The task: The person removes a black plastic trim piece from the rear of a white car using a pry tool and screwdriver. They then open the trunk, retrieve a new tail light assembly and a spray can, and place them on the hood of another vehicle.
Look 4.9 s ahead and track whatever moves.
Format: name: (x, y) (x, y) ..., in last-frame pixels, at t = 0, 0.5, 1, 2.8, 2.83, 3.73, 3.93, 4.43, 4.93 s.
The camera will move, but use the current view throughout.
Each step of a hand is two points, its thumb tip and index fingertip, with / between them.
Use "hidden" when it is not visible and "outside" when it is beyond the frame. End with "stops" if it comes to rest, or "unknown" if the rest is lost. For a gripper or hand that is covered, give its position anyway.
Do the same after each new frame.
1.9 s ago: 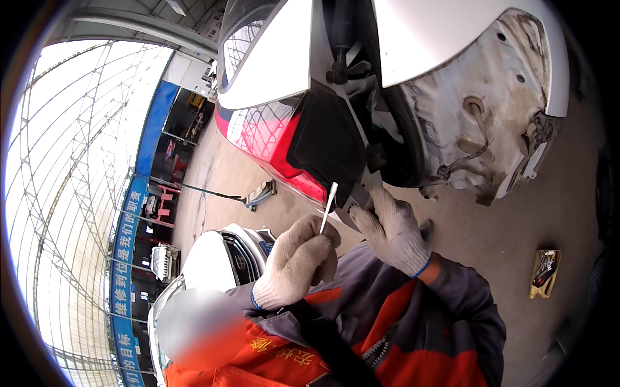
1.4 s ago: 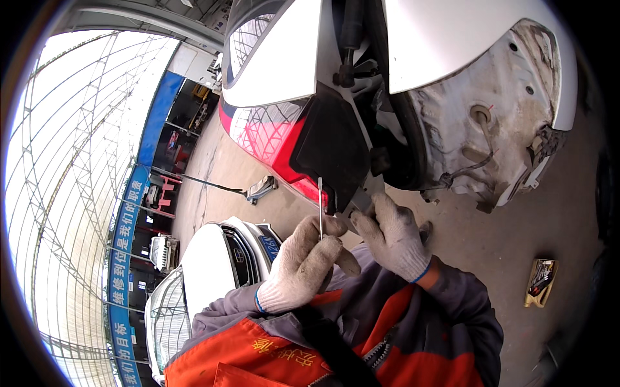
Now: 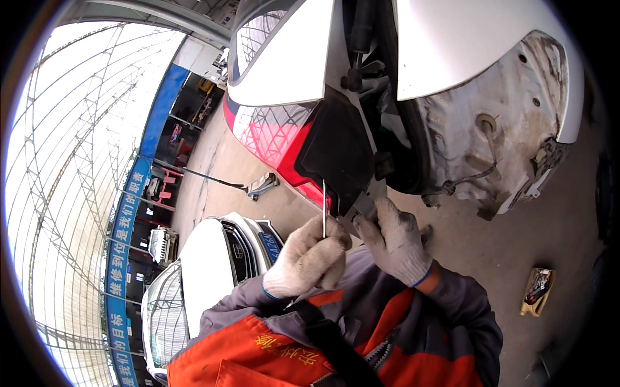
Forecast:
flathead screwdriver: (325, 221) (321, 213) (324, 207) (324, 215) (324, 215) (328, 215) (327, 215) (322, 214) (285, 226)
forked metal pry tool: (366, 207) (371, 207) (385, 228) (340, 215) (341, 215) (339, 215) stops
left hand: (334, 242)/(344, 243) (331, 236)/(329, 240) (328, 236)/(324, 235) (324, 242)/(327, 239) (325, 242)/(328, 239) (328, 240)/(330, 230) (326, 239)/(330, 226) (323, 235)/(329, 234) (273, 261)/(287, 239)
right hand: (356, 221)/(372, 215) (358, 219)/(377, 216) (379, 241)/(396, 236) (329, 232)/(344, 228) (329, 232)/(345, 227) (324, 233)/(336, 229) (325, 230)/(333, 226) (326, 225)/(344, 219) (319, 226)/(339, 223)

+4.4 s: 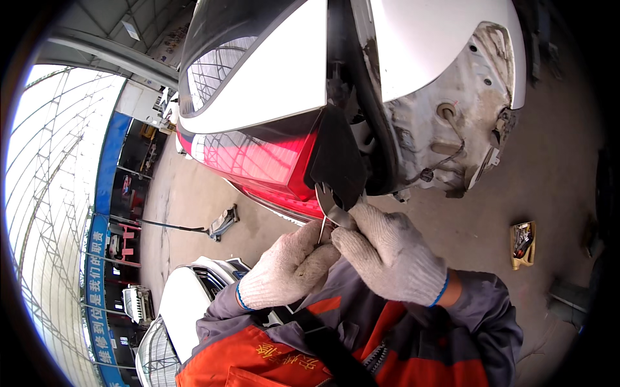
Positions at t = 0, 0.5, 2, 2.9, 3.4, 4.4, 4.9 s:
flathead screwdriver: (322, 231) (285, 254) (302, 214) (308, 219) (318, 212) (292, 218) (291, 220)
forked metal pry tool: (345, 221) (341, 223) (339, 248) (340, 248) (340, 246) (339, 252) (347, 254)
left hand: (331, 250)/(333, 249) (283, 292)/(291, 266) (288, 249)/(296, 249) (327, 263)/(322, 262) (350, 250)/(344, 240) (297, 274)/(310, 262) (295, 270)/(303, 262)
right hand: (336, 238)/(349, 228) (329, 241)/(345, 234) (319, 240)/(324, 230) (318, 247)/(327, 230) (315, 262)/(323, 238) (314, 242)/(326, 233) (313, 235)/(334, 232)

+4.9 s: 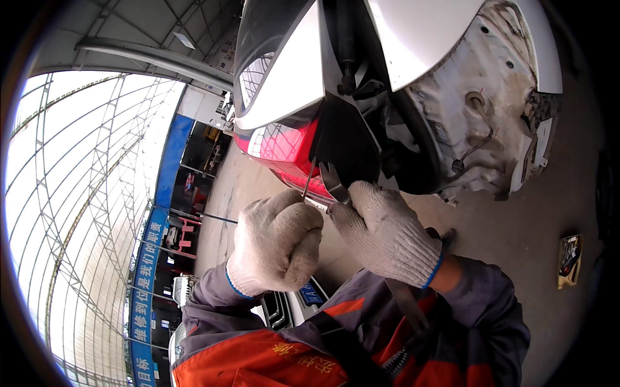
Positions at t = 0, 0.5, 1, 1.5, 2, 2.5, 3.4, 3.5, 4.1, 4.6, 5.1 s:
flathead screwdriver: (305, 189) (302, 186) (303, 186) (303, 192) (310, 181) (301, 179) (274, 96) (278, 94) (276, 105) (281, 93) (268, 99)
forked metal pry tool: (364, 232) (352, 233) (351, 231) (352, 231) (352, 232) (351, 232) (351, 233) (354, 231) (358, 223) (416, 179) (383, 167)
black plastic trim cover: (345, 140) (345, 140) (345, 140) (345, 140) (345, 140) (345, 140) (345, 140) (345, 140) (345, 140) (360, 142) (352, 150)
white car tailgate with red tail light: (277, 92) (277, 92) (277, 92) (277, 92) (277, 92) (277, 92) (277, 91) (276, 89) (280, 101) (284, 98) (286, 105)
left hand: (305, 233)/(312, 226) (299, 234)/(309, 227) (299, 230)/(307, 224) (294, 237)/(303, 230) (316, 227)/(320, 216) (294, 219)/(302, 215) (286, 129)/(291, 117) (292, 127)/(298, 117) (291, 139)/(295, 124) (302, 133)/(301, 117) (284, 135)/(287, 118)
right hand: (333, 210)/(355, 211) (323, 213)/(343, 210) (322, 211)/(344, 207) (323, 211)/(344, 207) (324, 214)/(343, 206) (322, 213)/(343, 207) (329, 210)/(333, 218) (331, 210)/(335, 216) (345, 232)/(351, 228) (389, 196)/(412, 143) (358, 194)/(373, 126)

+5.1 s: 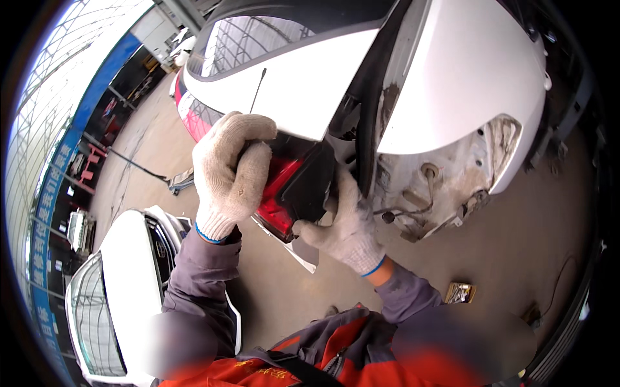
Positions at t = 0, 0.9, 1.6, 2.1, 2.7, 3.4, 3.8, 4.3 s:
forked metal pry tool: (331, 205) (341, 202) (327, 261) (314, 253) (324, 232) (302, 243) (298, 239) (298, 234)
black plastic trim cover: (310, 182) (286, 187) (269, 182) (266, 176) (274, 175) (274, 175) (274, 175) (269, 180)
white car tailgate with red tail light: (254, 93) (280, 92) (268, 87) (267, 80) (268, 79) (262, 75) (265, 76) (254, 77)
left hand: (255, 151)/(267, 134) (215, 157)/(226, 132) (226, 147)/(227, 128) (228, 146)/(222, 130) (235, 152)/(223, 128) (231, 152)/(212, 126) (234, 154)/(222, 131) (202, 151)/(211, 124)
right hand: (299, 222)/(336, 161) (327, 203)/(327, 205) (330, 265)/(329, 264) (322, 265)/(319, 260) (338, 236)/(328, 235) (306, 239)/(307, 240) (299, 225)/(300, 226) (302, 222)/(298, 222)

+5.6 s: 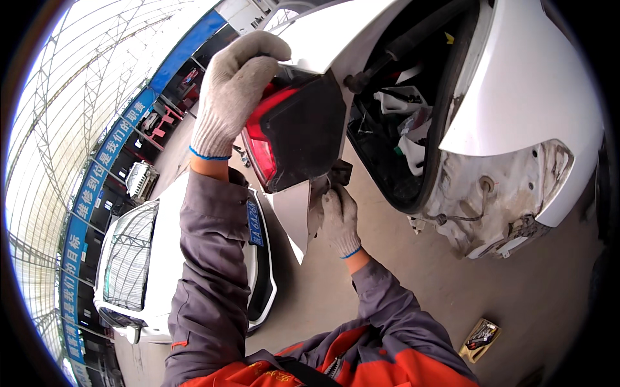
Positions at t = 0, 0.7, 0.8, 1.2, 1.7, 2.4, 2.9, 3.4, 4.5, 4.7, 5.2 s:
flathead screwdriver: hidden (277, 28) (276, 25) (253, 16) (244, 19) (329, 87) (378, 123) (355, 118) (381, 227) (389, 218) (393, 225)
forked metal pry tool: (322, 196) (336, 195) (339, 189) (343, 216) (375, 133) (385, 192) (412, 200) (423, 225) (426, 245) (430, 250) (443, 247)
black plastic trim cover: (306, 133) (301, 132) (301, 130) (282, 124) (329, 127) (386, 147) (414, 176) (422, 176) stops
white car tailgate with red tail light: (295, 46) (298, 43) (300, 37) (283, 30) (264, 50) (330, 73) (368, 98) (379, 105) stops
left hand: (268, 65)/(284, 57) (271, 64)/(287, 53) (269, 63)/(285, 53) (252, 52)/(268, 42) (251, 65)/(261, 49) (326, 130)/(338, 109) (374, 153)/(385, 140) (357, 157)/(361, 152) (369, 238)/(377, 235) (374, 230)/(385, 228) (384, 231)/(390, 232)
right hand: (326, 193)/(323, 193) (335, 197)/(332, 196) (334, 195)/(333, 201) (338, 221)/(341, 223) (328, 151)/(362, 110) (365, 196)/(411, 145) (407, 203)/(431, 174) (416, 222)/(434, 208) (416, 233)/(422, 220) (416, 229)/(422, 220) (417, 222)/(424, 221)

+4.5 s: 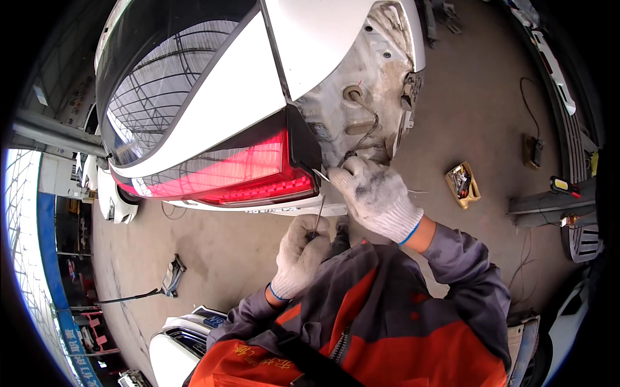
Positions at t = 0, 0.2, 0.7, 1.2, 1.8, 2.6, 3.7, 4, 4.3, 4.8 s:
flathead screwdriver: (318, 221) (314, 208) (324, 207) (337, 183) (341, 186) hidden (349, 213) (354, 183) (359, 217) hidden
forked metal pry tool: (366, 187) (373, 186) (381, 170) (374, 149) (379, 148) (363, 214) (328, 184) (330, 158) (334, 183) (410, 215)
black plastic trim cover: (304, 145) (304, 145) (304, 145) (304, 145) (304, 145) (304, 145) (304, 145) (335, 121) (441, 169) (441, 169)
left hand: (320, 240)/(323, 229) (316, 230)/(321, 217) (324, 220)/(329, 214) (343, 189)/(337, 194) (346, 192)/(338, 193) (329, 218)/(336, 212) (336, 190)/(352, 195) (351, 186)/(348, 161) (356, 196)/(361, 187) (414, 202)/(418, 200)
right hand: (347, 189)/(340, 175) (343, 188)/(340, 175) (339, 182)/(343, 174) (338, 176)/(340, 166) (348, 183)/(338, 169) (334, 205)/(335, 188) (351, 244)/(349, 237) (352, 244)/(348, 225) (354, 228)/(359, 220) (431, 264)/(429, 250)

